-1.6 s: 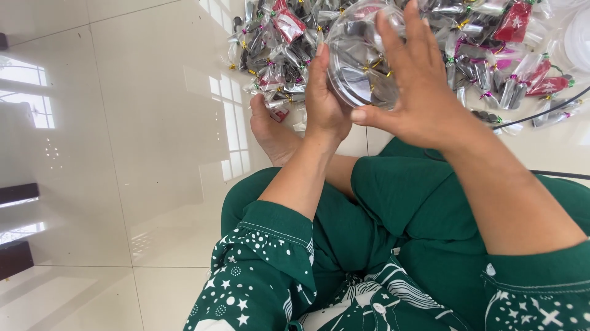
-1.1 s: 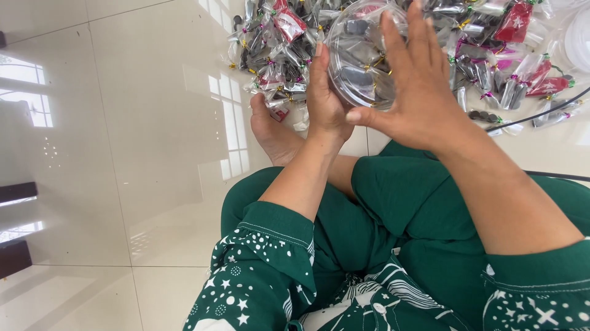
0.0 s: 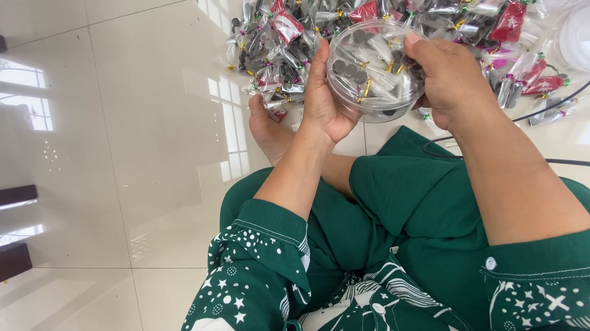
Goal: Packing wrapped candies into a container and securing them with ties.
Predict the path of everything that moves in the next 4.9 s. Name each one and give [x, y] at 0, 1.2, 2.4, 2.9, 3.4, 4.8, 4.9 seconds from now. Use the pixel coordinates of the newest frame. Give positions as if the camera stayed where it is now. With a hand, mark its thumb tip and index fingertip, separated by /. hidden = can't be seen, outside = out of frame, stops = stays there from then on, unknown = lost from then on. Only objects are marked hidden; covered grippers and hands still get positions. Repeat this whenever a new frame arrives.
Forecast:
clear round container of wrapped candies: [375, 75] [373, 73] [365, 74] [382, 108] [419, 176] [419, 202] [413, 202]
clear round plastic lid: [376, 66] [376, 65] [370, 68] [381, 106] [419, 173] [418, 200] [413, 200]
left hand: [320, 46]/[360, 44] [323, 54]/[358, 43] [341, 62]/[354, 50] [340, 80]/[360, 76] [372, 170]/[377, 140] [377, 203]/[374, 162] [379, 202]/[376, 163]
right hand: [415, 38]/[402, 47] [380, 68]/[393, 28] [356, 106]/[362, 38] [407, 65]/[401, 70] [476, 127]/[451, 119] [453, 143]/[426, 142] [451, 146]/[421, 144]

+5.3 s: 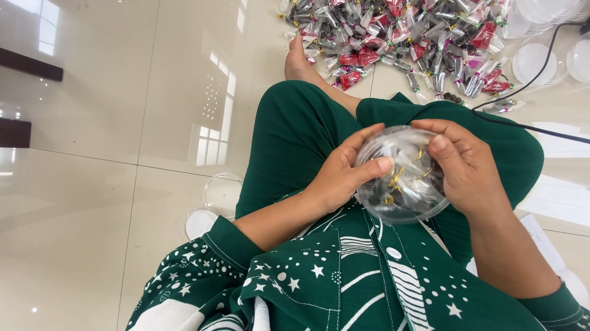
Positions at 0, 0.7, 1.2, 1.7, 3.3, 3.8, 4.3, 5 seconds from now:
clear round container of wrapped candies: [404, 176] [381, 166] [318, 146] [318, 146] [313, 54] [310, 53] [322, 52] [323, 65]
clear round plastic lid: [404, 174] [382, 165] [318, 145] [318, 145] [314, 51] [311, 51] [322, 50] [324, 63]
left hand: [385, 166]/[385, 129] [362, 160]/[359, 141] [292, 138]/[302, 125] [291, 138]/[305, 121] [278, 55]/[300, 50] [277, 61]/[294, 53] [288, 62]/[305, 50] [294, 65]/[311, 53]
right hand: [433, 139]/[417, 128] [359, 65]/[358, 66] [397, 57]/[396, 63] [417, 84]/[420, 87] [426, 189]/[448, 194] [570, 180]/[583, 186] [554, 190]/outside [488, 96]/[548, 94]

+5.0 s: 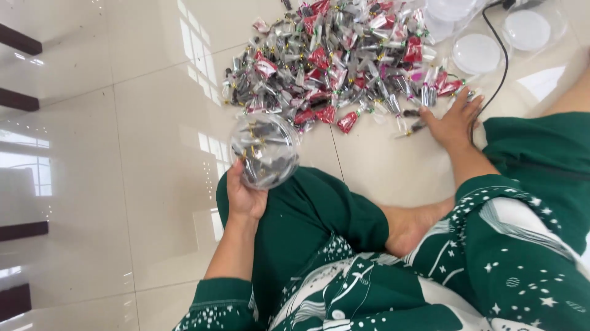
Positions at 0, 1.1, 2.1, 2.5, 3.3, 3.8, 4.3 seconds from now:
clear round container of wrapped candies: [264, 152] [298, 143] [327, 148] [329, 154] [323, 165] [322, 165] [320, 161]
clear round plastic lid: [264, 150] [298, 141] [334, 144] [335, 150] [329, 162] [327, 162] [326, 158]
left hand: [240, 163]/[252, 147] [274, 150]/[283, 143] [309, 149]/[320, 141] [309, 147]/[319, 141] [297, 142]/[325, 143] [293, 145]/[311, 132] [291, 146]/[313, 136]
right hand: [422, 110]/[469, 89] [355, 130]/[358, 119] [315, 169]/[328, 123] [326, 182]/[329, 129] [314, 196]/[314, 143] [310, 199]/[311, 146] [306, 200]/[306, 146]

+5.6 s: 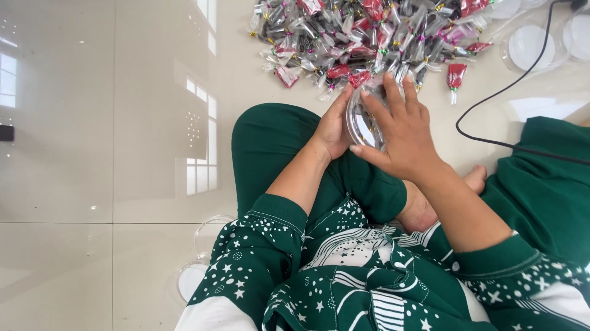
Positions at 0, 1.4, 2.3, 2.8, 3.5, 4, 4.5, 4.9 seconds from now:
clear round container of wrapped candies: [371, 115] [369, 106] [385, 117] [377, 109] [376, 110] [378, 105] [372, 99] [373, 101]
clear round plastic lid: [378, 113] [376, 106] [386, 114] [383, 105] [393, 95] [467, 80] [426, 122] [415, 113]
left hand: [346, 84]/[372, 90] [344, 87]/[362, 87] [357, 93]/[374, 95] [348, 94]/[365, 84] [341, 87]/[367, 79] [335, 88]/[357, 78] [336, 89]/[349, 73] [342, 91]/[352, 74]
right hand: [351, 149]/[364, 95] [345, 130]/[371, 83] [420, 89]/[410, 95] [356, 165]/[381, 83] [368, 141]/[399, 74] [455, 128]/[479, 53] [466, 168]/[424, 89] [459, 146]/[409, 82]

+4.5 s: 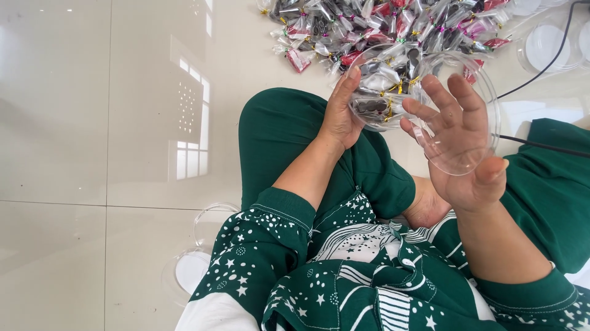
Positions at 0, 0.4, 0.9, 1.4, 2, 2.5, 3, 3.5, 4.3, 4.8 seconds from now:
clear round container of wrapped candies: [389, 87] [389, 89] [388, 85] [398, 107] [411, 125] [407, 120] [402, 121] [400, 118] [399, 110] [396, 111]
clear round plastic lid: [456, 113] [444, 103] [456, 109] [516, 69] [467, 93] [435, 90] [432, 91] [429, 85] [420, 76] [417, 78]
left hand: [353, 73]/[366, 57] [358, 76]/[368, 59] [339, 70]/[365, 56] [359, 79]/[386, 70] [385, 90]/[408, 84] [377, 86]/[393, 90] [375, 86]/[389, 90] [374, 83]/[392, 89] [364, 79]/[380, 84] [363, 77]/[381, 85]
right hand: [501, 165]/[453, 78] [495, 141]/[436, 69] [400, 154]/[490, 84] [589, 90]/[532, 22] [515, 70]/[437, 82] [464, 114]/[469, 87] [468, 132]/[449, 127] [434, 114]/[434, 91] [386, 157]/[391, 142] [391, 137]/[398, 138]

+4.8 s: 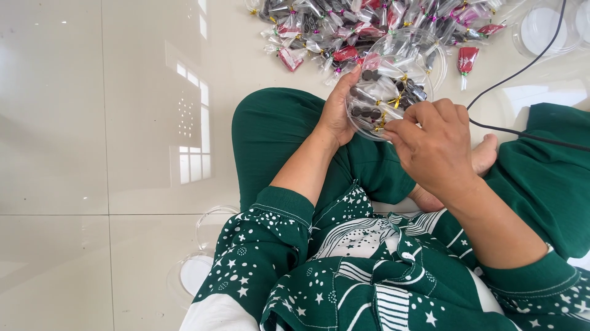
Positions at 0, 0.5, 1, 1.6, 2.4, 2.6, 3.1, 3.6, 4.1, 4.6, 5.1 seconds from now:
clear round container of wrapped candies: [389, 99] [391, 99] [385, 96] [407, 81] [442, 156] [451, 164] [452, 175] [448, 158] [443, 169] [445, 175] [439, 176]
clear round plastic lid: [407, 64] [410, 65] [404, 60] [425, 33] [484, 82] [491, 89] [490, 99] [471, 92] [464, 100] [468, 106] [466, 107]
left hand: [352, 67]/[372, 74] [354, 68]/[375, 72] [349, 74]/[365, 72] [352, 68]/[380, 67] [390, 121]/[429, 113] [400, 130]/[432, 115] [400, 142]/[432, 119] [396, 145]/[422, 109] [401, 157]/[414, 121] [406, 161]/[416, 125] [402, 162]/[415, 131]
right hand: [384, 126]/[392, 127] [396, 124]/[405, 126] [408, 139]/[408, 120] [375, 156]/[380, 106] [511, 155]/[519, 125] [509, 154]/[509, 136] [523, 166]/[516, 133] [440, 214]/[411, 204] [419, 210]/[417, 190] [513, 165]/[515, 133] [485, 198]/[472, 136]

